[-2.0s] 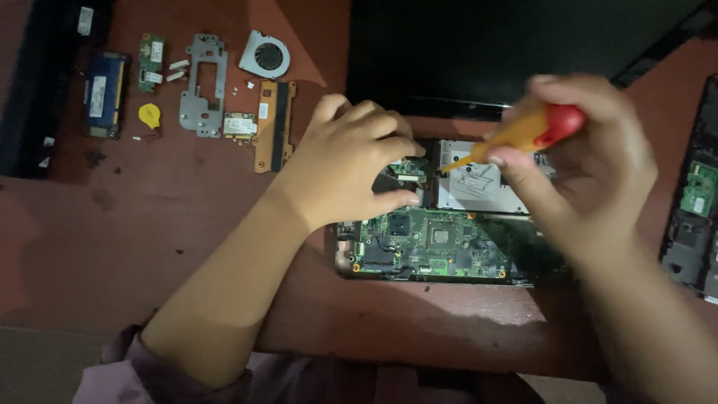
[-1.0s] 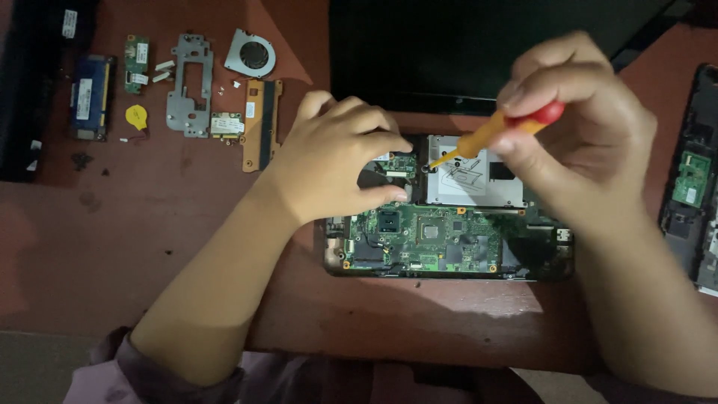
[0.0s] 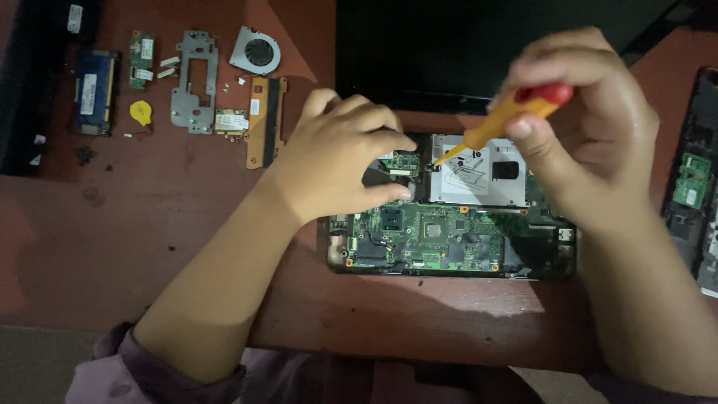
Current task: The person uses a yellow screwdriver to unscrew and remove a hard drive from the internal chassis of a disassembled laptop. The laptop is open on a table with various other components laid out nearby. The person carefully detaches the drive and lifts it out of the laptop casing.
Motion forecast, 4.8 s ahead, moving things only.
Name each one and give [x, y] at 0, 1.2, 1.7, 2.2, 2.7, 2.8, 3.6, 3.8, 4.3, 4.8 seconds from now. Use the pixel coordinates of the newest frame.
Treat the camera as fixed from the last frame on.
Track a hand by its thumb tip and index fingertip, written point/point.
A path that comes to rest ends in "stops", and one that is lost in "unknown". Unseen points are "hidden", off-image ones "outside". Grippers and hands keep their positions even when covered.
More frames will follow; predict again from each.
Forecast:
yellow screwdriver with red cap: [499, 121] [502, 122] [502, 129] [637, 115] [645, 150] [648, 150] [651, 153] [632, 157] [589, 193] [603, 187]
left hand: [408, 192]/[411, 145] [407, 193]/[408, 147] [407, 193]/[410, 147] [414, 196]/[423, 140] [414, 192]/[426, 167] [414, 189]/[422, 165] [417, 185]/[423, 162] [414, 186]/[419, 154] [419, 193]/[433, 142] [436, 223]/[459, 155]
right hand: [516, 113]/[520, 74] [536, 121]/[536, 92] [500, 139]/[528, 103] [668, 103]/[654, 81] [689, 117]/[710, 107] [717, 137]/[619, 149] [705, 115]/outside [657, 134]/[696, 119] [603, 202]/[593, 190] [613, 188]/[619, 178]

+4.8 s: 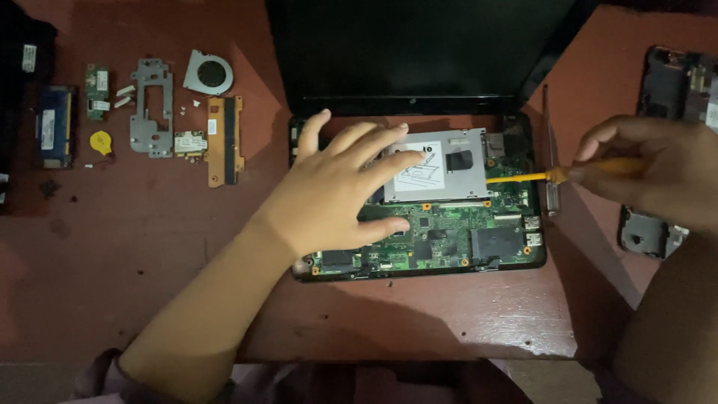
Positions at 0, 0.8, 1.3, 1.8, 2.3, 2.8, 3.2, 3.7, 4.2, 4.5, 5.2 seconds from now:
yellow screwdriver with red cap: [564, 174] [553, 174] [537, 178] [547, 172] [567, 129] [571, 154] [572, 162] [568, 162] [567, 162] [564, 163] [569, 158]
hard drive in metal caddy: [435, 166] [450, 171] [459, 172] [523, 147] [400, 154] [512, 159] [502, 174] [491, 174] [488, 174] [485, 172] [477, 160]
left hand: [403, 225]/[418, 157] [448, 205]/[470, 151] [450, 203]/[462, 157] [524, 189]/[534, 138] [398, 156]/[399, 108] [216, 151]/[242, 70] [164, 126]/[179, 141] [144, 130]/[173, 131] [139, 110]/[144, 123] [133, 190]/[136, 194] [140, 193]/[147, 172]
right hand: [574, 175]/[578, 164] [563, 182]/[560, 168] [543, 179]/[532, 178] [537, 176]/[534, 181] [536, 147]/[554, 125] [507, 169]/[536, 173] [508, 179]/[542, 181] [502, 178]/[536, 179] [502, 179]/[534, 180] [500, 179]/[532, 179] [498, 171]/[534, 175]

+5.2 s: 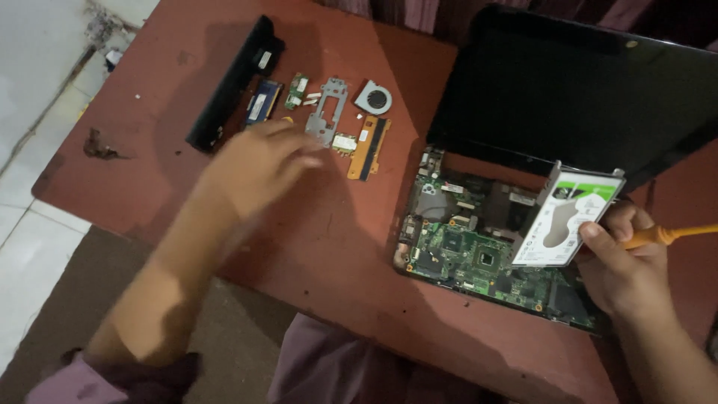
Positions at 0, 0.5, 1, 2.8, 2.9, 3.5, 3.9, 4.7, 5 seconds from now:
yellow screwdriver with red cap: [660, 236] [712, 253] [693, 351] [680, 319] [676, 315] [666, 292] [682, 255] [681, 239] [672, 259]
hard drive in metal caddy: [567, 218] [503, 225] [495, 243] [499, 230] [497, 226] [496, 218] stops
left hand: [317, 160]/[319, 148] [513, 216]/[514, 197] [516, 218]/[482, 198] [530, 218]/[453, 184] [527, 216]/[461, 184] [523, 211]/[493, 180] [522, 211]/[503, 186] stops
right hand: [587, 230]/[621, 242] [656, 263]/[671, 244] outside [653, 323]/[645, 314] [648, 319]/[639, 311] [635, 305]/[610, 293] outside/[715, 258] outside outside/[686, 285]

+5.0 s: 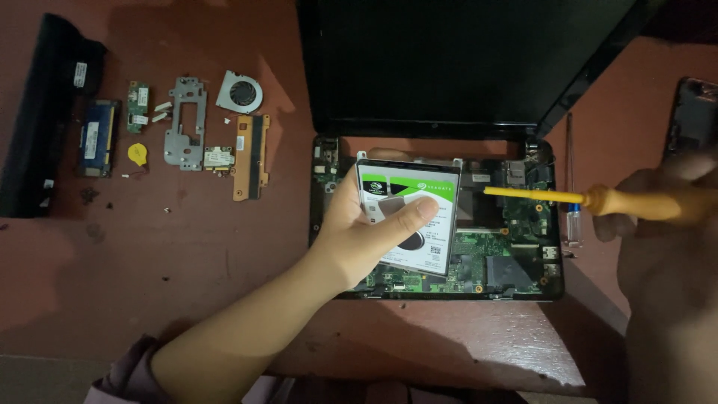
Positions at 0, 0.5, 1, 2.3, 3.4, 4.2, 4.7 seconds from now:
yellow screwdriver with red cap: [613, 201] [613, 204] [614, 194] [626, 190] [608, 166] [626, 203] [639, 231]
hard drive in metal caddy: [408, 215] [410, 215] [412, 213] [415, 253] [183, 242] [81, 200] [411, 165]
left hand: [429, 208]/[409, 177] [430, 208]/[404, 167] [431, 206]/[400, 159] [422, 235]/[464, 178] [155, 212]/[178, 193] [89, 207]/[108, 172] [427, 225]/[405, 117]
right hand: [668, 231]/[630, 226] [706, 219]/[661, 202] [677, 203]/[613, 196] [709, 192]/[693, 162] [632, 170]/[617, 174] unknown

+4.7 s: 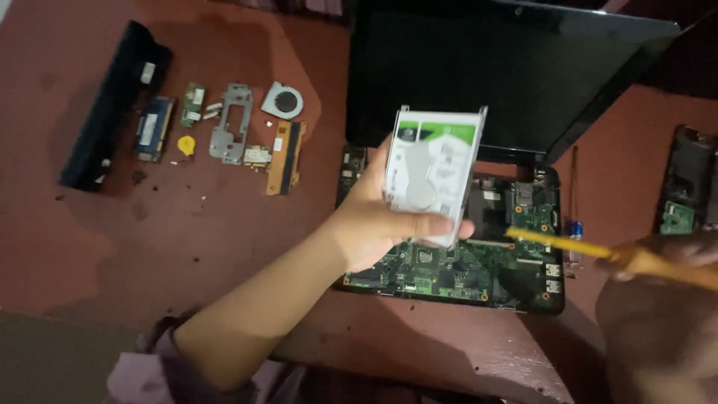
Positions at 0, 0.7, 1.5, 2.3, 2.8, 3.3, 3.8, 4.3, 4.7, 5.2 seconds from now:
yellow screwdriver with red cap: [635, 260] [611, 280] [587, 252] [580, 229] [581, 231] [579, 235] [576, 223] [572, 230] [573, 219] [571, 228]
hard drive in metal caddy: [433, 176] [430, 180] [406, 156] [405, 155] [406, 155] [403, 154] [405, 156] [404, 152] [404, 153] [399, 148]
left hand: [445, 226]/[429, 136] [445, 233]/[431, 139] [435, 209]/[404, 120] [437, 205]/[403, 120] [438, 207]/[398, 120] [436, 205]/[399, 119] [437, 207]/[400, 121] [434, 203]/[397, 119] stops
right hand: [705, 282]/[680, 258] [593, 277]/[642, 276] [630, 275]/[642, 258] [668, 241]/[618, 237] [663, 246]/[642, 221] [638, 246]/[619, 199] [648, 237]/[629, 207] [654, 242]/[622, 205] [663, 233]/[629, 203] [639, 239]/[610, 211]

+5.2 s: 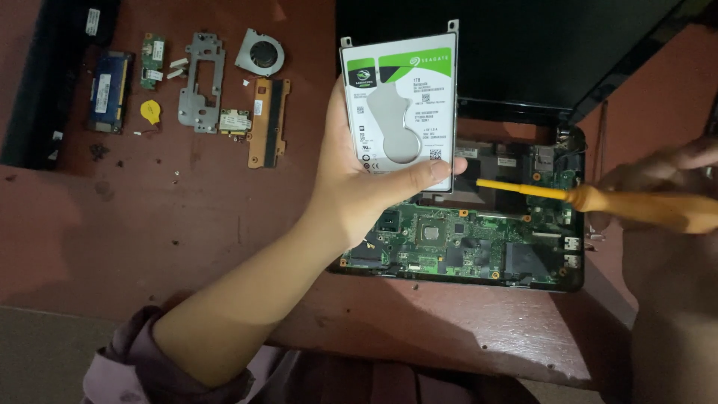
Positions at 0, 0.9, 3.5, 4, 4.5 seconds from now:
yellow screwdriver with red cap: [601, 201] [628, 193] [669, 118] [709, 178] [656, 218]
hard drive in metal caddy: [399, 111] [425, 137] [241, 147] [438, 141] [425, 192]
left hand: [443, 175]/[395, 76] [431, 173]/[442, 103] [240, 188]/[160, 52] [418, 151]/[417, 125] [430, 195]/[413, 147]
right hand: [687, 215]/[650, 181] outside/[649, 187] [698, 201]/[665, 198] outside/[706, 191] [630, 223]/[605, 239]

